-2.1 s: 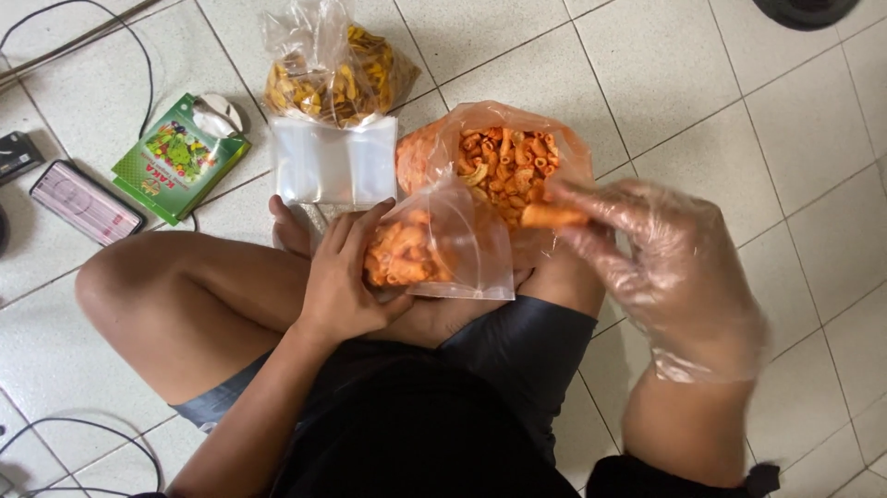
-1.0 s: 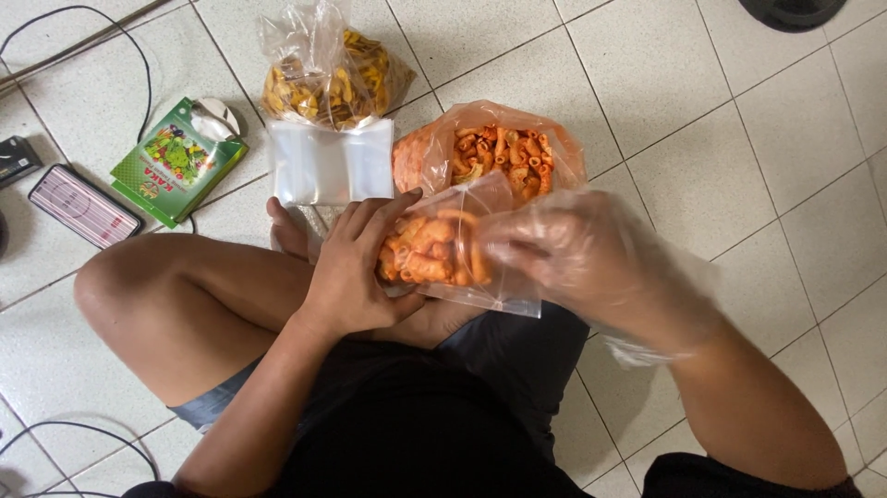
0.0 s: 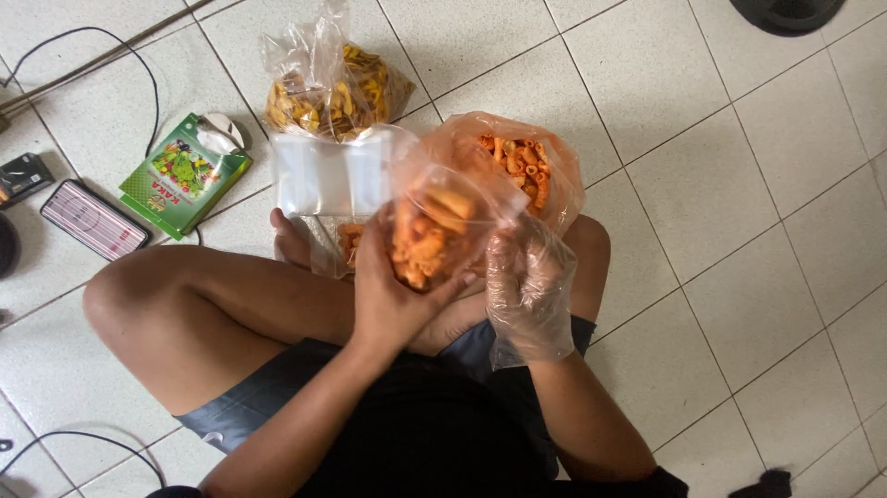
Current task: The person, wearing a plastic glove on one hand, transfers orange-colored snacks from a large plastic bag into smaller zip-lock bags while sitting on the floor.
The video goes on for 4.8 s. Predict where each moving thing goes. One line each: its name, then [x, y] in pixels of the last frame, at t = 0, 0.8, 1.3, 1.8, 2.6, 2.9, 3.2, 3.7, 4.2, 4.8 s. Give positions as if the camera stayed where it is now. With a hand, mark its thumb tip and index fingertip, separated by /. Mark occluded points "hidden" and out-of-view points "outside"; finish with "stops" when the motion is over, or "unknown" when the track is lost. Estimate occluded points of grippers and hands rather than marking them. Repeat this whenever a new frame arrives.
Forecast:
small zip-lock bag of orange snacks: [437, 224] [454, 279] [463, 273] [460, 268] [468, 284] [462, 285] [464, 274] [445, 285] [442, 294] [456, 303]
left hand: [472, 282]/[387, 201] [466, 251]/[460, 217] [462, 217]/[467, 231] [422, 180]/[432, 168] [472, 257]/[440, 232] [457, 272]/[435, 247] [458, 291]/[442, 196] [475, 251]/[460, 223] [468, 245]/[452, 231] [493, 273]/[475, 240]
right hand: [494, 243]/[493, 228] [529, 232]/[523, 277] [512, 272]/[509, 214] [448, 355]/[443, 248] [458, 361]/[456, 279] [452, 366]/[449, 285] [448, 363]/[446, 274] [433, 359]/[429, 279] [454, 314]/[458, 291] [501, 258]/[514, 273]

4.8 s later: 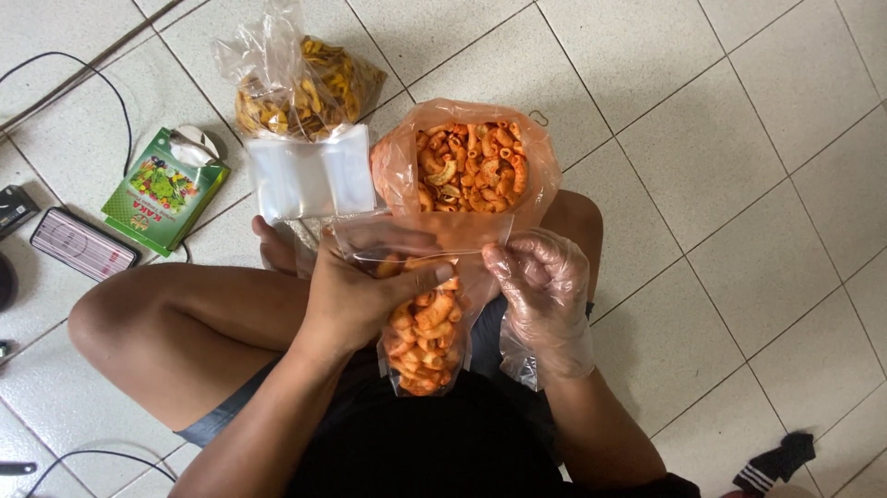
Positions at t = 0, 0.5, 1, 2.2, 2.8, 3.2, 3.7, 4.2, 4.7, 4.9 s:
small zip-lock bag of orange snacks: [425, 302] [432, 300] [436, 296] [442, 317] [446, 303] [456, 306] [460, 306] [463, 302] [467, 308] [468, 293]
left hand: [459, 267]/[437, 235] [463, 251]/[444, 230] [466, 242]/[443, 219] [448, 242]/[438, 253] [447, 237]/[430, 247] [447, 237]/[444, 232] [429, 253]/[427, 257] [418, 258]/[399, 267] [422, 269]/[415, 273] [404, 263]/[407, 269]
right hand: [469, 251]/[485, 264] [487, 249]/[504, 256] [490, 232]/[505, 233] [480, 272]/[480, 263] [486, 258]/[478, 260] [483, 255]/[492, 258] [482, 251]/[490, 262] [492, 252]/[501, 260] [494, 255]/[506, 257] [496, 247]/[507, 251]

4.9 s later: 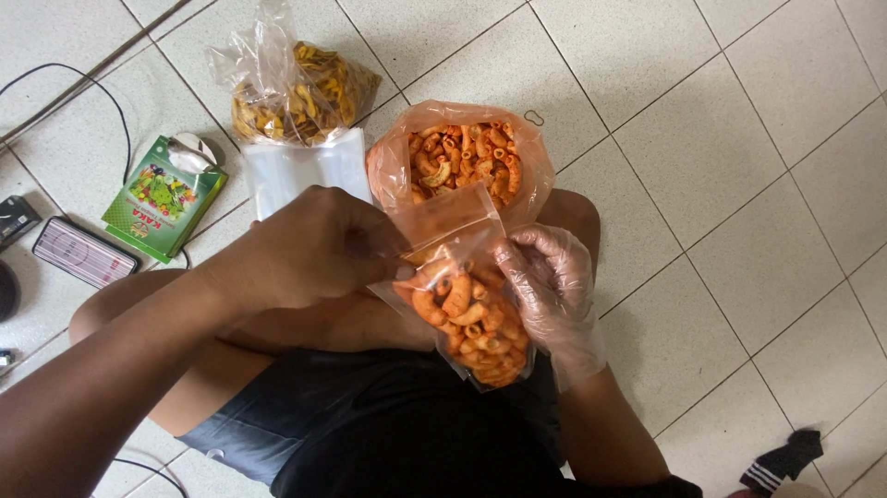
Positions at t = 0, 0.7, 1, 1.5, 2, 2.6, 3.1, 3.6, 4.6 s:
small zip-lock bag of orange snacks: [463, 293] [462, 297] [454, 298] [447, 271] [439, 269] [436, 269] [437, 272] [446, 291] [438, 303]
left hand: [397, 264]/[401, 270] [409, 264]/[419, 265] [393, 281]/[420, 231] [427, 245]/[430, 248] [428, 244]/[413, 207] [420, 221]/[380, 166] [421, 217]/[421, 214] [438, 234]/[437, 228] [464, 264]/[458, 249]
right hand: [490, 246]/[501, 250] [491, 244]/[498, 253] [494, 248]/[495, 255] [494, 222]/[497, 241] [495, 226]/[493, 229] [484, 230]/[491, 240] [477, 236]/[479, 237] [478, 224]/[493, 216] [466, 255]/[465, 244]

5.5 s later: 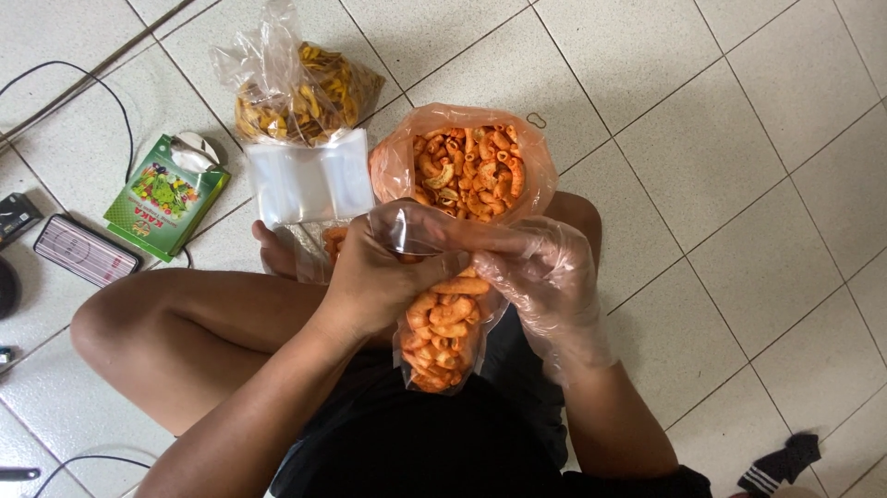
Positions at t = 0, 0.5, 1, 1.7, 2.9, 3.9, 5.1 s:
small zip-lock bag of orange snacks: [445, 304] [459, 303] [459, 297] [462, 298] [441, 291] [461, 301] [439, 310]
left hand: [470, 264]/[453, 240] [455, 269]/[451, 232] [444, 264]/[427, 230] [426, 249]/[389, 226] [439, 252]/[432, 246] [454, 257]/[461, 254] [374, 285]/[373, 286]
right hand: [470, 246]/[470, 236] [482, 248]/[485, 237] [481, 244]/[483, 231] [482, 239]/[487, 230] [486, 263]/[493, 253] [468, 248]/[471, 270] [519, 238]/[499, 248]

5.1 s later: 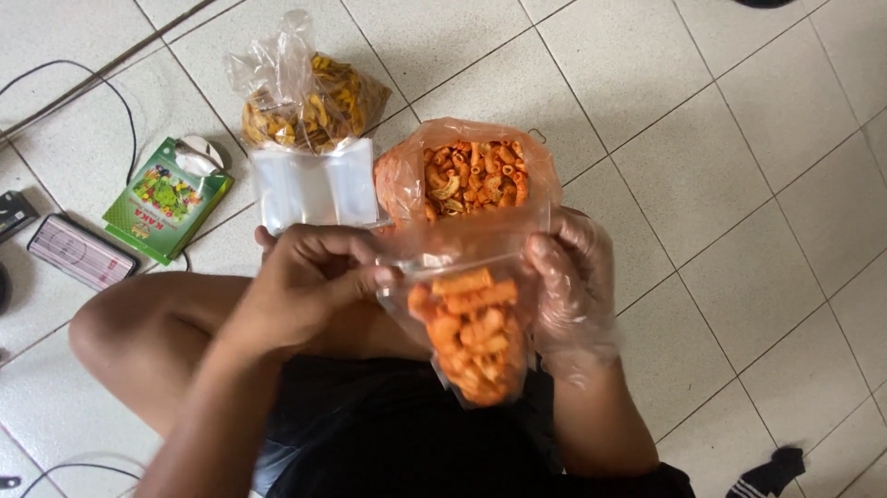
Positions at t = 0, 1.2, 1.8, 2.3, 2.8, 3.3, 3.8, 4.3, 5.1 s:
small zip-lock bag of orange snacks: [467, 311] [586, 161] [499, 125] [515, 82] stops
small zip-lock bag of orange snacks: hidden hidden hidden [369, 243] [358, 221] [351, 220] [361, 241] [351, 249] [389, 169]
left hand: [392, 288]/[391, 289] [609, 127]/[576, 97] [480, 260]/[484, 247] [368, 259]/[373, 241] [331, 236]/[321, 192] [332, 245]/[329, 206] [319, 215]/[326, 209] [331, 228]/[328, 230] [323, 173]/[325, 170]
right hand: [538, 245]/[517, 254] [616, 204]/[637, 169] [540, 133]/[539, 145] [588, 180]/[600, 170] [350, 287]/[356, 262] [345, 212]/[343, 215] [356, 218]/[345, 224] [353, 215]/[344, 223] [388, 192]/[406, 128]

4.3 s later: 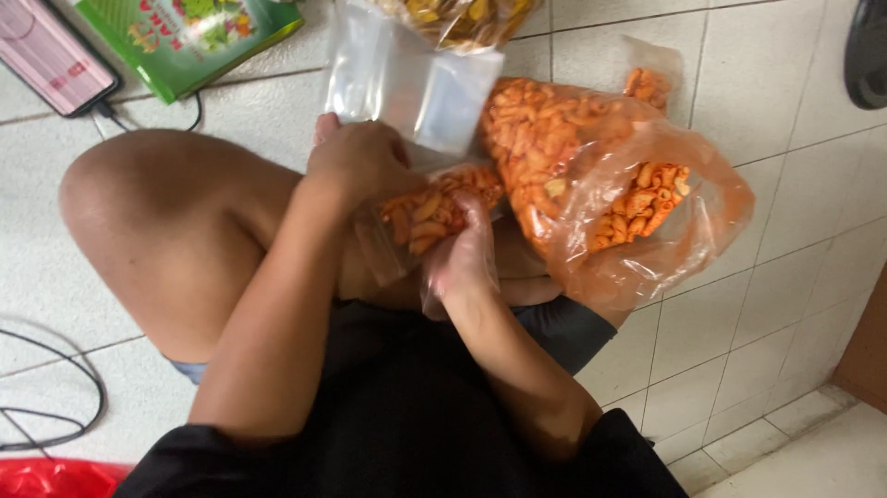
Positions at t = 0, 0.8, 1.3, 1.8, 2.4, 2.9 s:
small zip-lock bag of orange snacks: [647, 80] [647, 80] [647, 80] [647, 80] [643, 96] [658, 19]
small zip-lock bag of orange snacks: [430, 214] [614, 211] outside outside outside outside
left hand: [424, 185]/[403, 175] [444, 114]/[433, 101] [428, 65]/[415, 77] [443, 105]/[418, 117] [458, 119]/[433, 129] [459, 126]/[434, 132]
right hand: [454, 180]/[432, 181] [626, 257]/[661, 171] outside [711, 1]/outside [652, 135]/[708, 89] [661, 56]/[709, 19]

